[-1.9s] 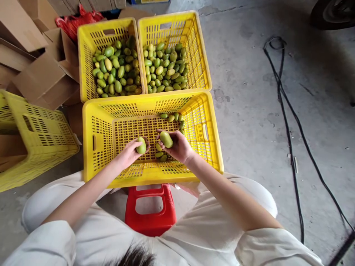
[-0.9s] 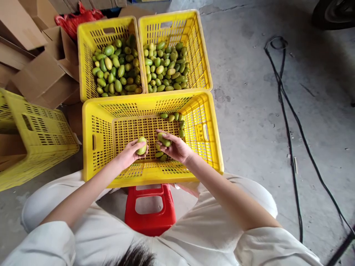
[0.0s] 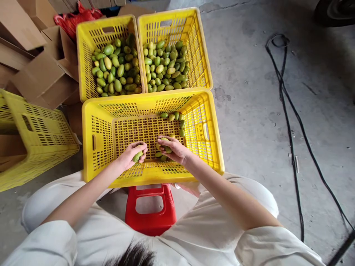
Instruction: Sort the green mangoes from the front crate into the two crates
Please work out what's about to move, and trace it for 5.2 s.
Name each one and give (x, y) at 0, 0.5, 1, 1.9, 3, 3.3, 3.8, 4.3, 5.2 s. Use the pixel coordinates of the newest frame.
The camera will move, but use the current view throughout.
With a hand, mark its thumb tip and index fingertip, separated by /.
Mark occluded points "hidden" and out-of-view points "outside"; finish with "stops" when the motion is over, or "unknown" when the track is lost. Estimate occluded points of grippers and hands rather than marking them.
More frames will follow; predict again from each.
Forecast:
light green mango: (138, 156) (135, 139) (135, 144) (138, 138) (133, 146) (135, 143) (134, 150) (139, 145) (136, 143)
green mango: (166, 146) (165, 139) (171, 144) (165, 137) (167, 147) (165, 145) (167, 146) (166, 143) (170, 144)
left hand: (148, 145)/(145, 148) (138, 136)/(139, 130) (140, 133)/(141, 139) (137, 133)/(141, 133) (140, 137)/(139, 141) (136, 135)/(141, 137) (144, 141)/(141, 147) (143, 138)/(143, 139) (146, 143)/(143, 142)
right hand: (157, 141)/(158, 138) (165, 131)/(165, 130) (165, 131)/(164, 136) (167, 131)/(164, 129) (158, 141)/(161, 139) (160, 133)/(156, 139) (157, 142)/(160, 144) (162, 135)/(164, 133) (161, 135)/(166, 137)

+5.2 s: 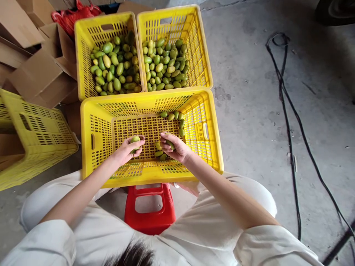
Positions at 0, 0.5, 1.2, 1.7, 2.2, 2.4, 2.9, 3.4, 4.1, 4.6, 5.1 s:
light green mango: (135, 143) (139, 140) (139, 142) (136, 146) (135, 148) (137, 148) (144, 144) (135, 146) (134, 143) (136, 144) (133, 149)
green mango: (169, 144) (162, 137) (160, 140) (166, 143) (166, 144) (166, 143) (162, 135) (163, 138) (169, 142) (161, 139) (167, 144)
left hand: (145, 143)/(143, 141) (139, 136)/(140, 134) (139, 136)/(140, 136) (140, 135)/(143, 142) (145, 143)/(143, 143) (143, 137)/(144, 143) (146, 143)/(144, 139) (143, 142)/(142, 141) (143, 140)/(143, 142) (142, 141)/(139, 137) (141, 138)/(139, 145)
right hand: (161, 135)/(165, 137) (165, 132)/(161, 130) (163, 133)/(158, 130) (162, 130)/(160, 134) (160, 136)/(161, 136) (161, 131)/(160, 137) (159, 135)/(161, 134) (160, 141)/(159, 135) (163, 134)/(165, 134) (162, 134)/(160, 130) (162, 129)/(161, 138)

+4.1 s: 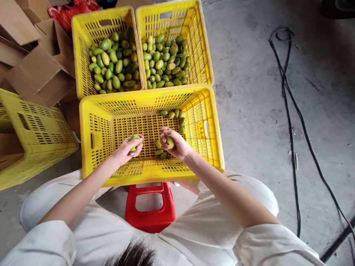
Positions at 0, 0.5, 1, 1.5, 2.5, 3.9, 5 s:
light green mango: (134, 142) (135, 143) (133, 148) (131, 149) (129, 146) (131, 144) (132, 147)
green mango: (169, 141) (161, 137) (168, 143) (167, 138) (168, 145) (166, 143) (170, 142)
left hand: (143, 139)/(143, 141) (142, 140)/(138, 136) (141, 137)/(139, 144) (141, 141)/(138, 144) (132, 130)/(133, 142) (142, 139)/(139, 142) (134, 129)/(138, 143)
right hand: (163, 132)/(165, 132) (163, 133)/(160, 128) (163, 128)/(162, 137) (160, 137)/(160, 131) (160, 131)/(164, 140) (160, 134)/(164, 136) (169, 125)/(165, 136)

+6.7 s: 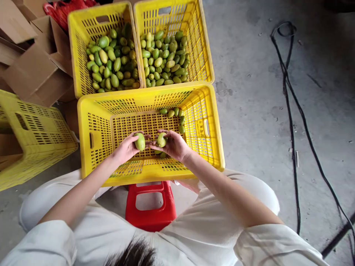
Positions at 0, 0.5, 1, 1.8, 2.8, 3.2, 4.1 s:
light green mango: (140, 141) (135, 146) (136, 141) (133, 148) (139, 138) (136, 144) (134, 149)
green mango: (162, 140) (166, 143) (168, 142) (166, 146) (159, 138) (164, 143) (165, 147)
left hand: (141, 137)/(142, 134) (140, 135)/(144, 139) (144, 143)/(142, 139) (140, 133)/(139, 141) (138, 134)/(141, 132) (140, 134)/(140, 137) (142, 142)/(138, 144)
right hand: (162, 132)/(161, 130) (158, 132)/(162, 134) (161, 129)/(165, 130) (156, 137)/(159, 137) (160, 132)/(158, 131) (160, 130)/(157, 137) (165, 141)/(162, 141)

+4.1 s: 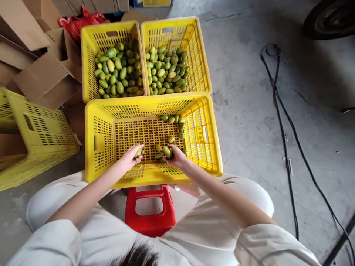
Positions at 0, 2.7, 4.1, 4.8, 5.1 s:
yellow-green mango: hidden hidden (129, 154) (129, 152) (137, 149)
dark green mango: hidden (167, 158) (183, 151) (172, 150) (171, 141)
left hand: (146, 145)/(142, 147) (167, 157)/(165, 154) (141, 153)/(136, 149) (142, 153)/(138, 146) (134, 139)/(141, 141)
right hand: (167, 145)/(165, 145) (164, 159)/(161, 155) (179, 146)/(176, 142) (164, 139)/(165, 140) (174, 132)/(168, 132)

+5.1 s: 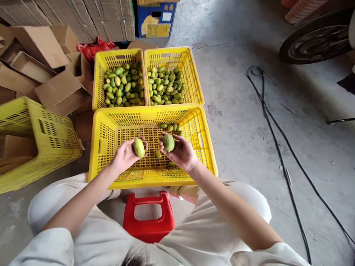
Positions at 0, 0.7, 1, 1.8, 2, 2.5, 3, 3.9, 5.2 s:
yellow-green mango: (139, 148) (141, 147) (134, 152) (137, 159) (137, 156) (137, 150) (133, 146) (134, 148) (136, 149)
dark green mango: (169, 143) (172, 145) (179, 151) (176, 147) (170, 142) (178, 146) (178, 145) (176, 147) (171, 139)
left hand: (137, 139)/(142, 141) (140, 143)/(144, 140) (146, 148)/(140, 150) (146, 147)/(145, 149) (139, 144)/(144, 143) (141, 140)/(146, 143) (141, 142)/(138, 139) (135, 138)/(138, 140) (137, 147)/(141, 138)
right hand: (171, 135)/(166, 134) (175, 141)/(171, 137) (174, 142)/(174, 141) (175, 137)/(171, 139) (175, 138)/(168, 133) (176, 134)/(173, 139) (175, 137)/(172, 134) (172, 136)/(168, 138) (178, 133)/(170, 130)

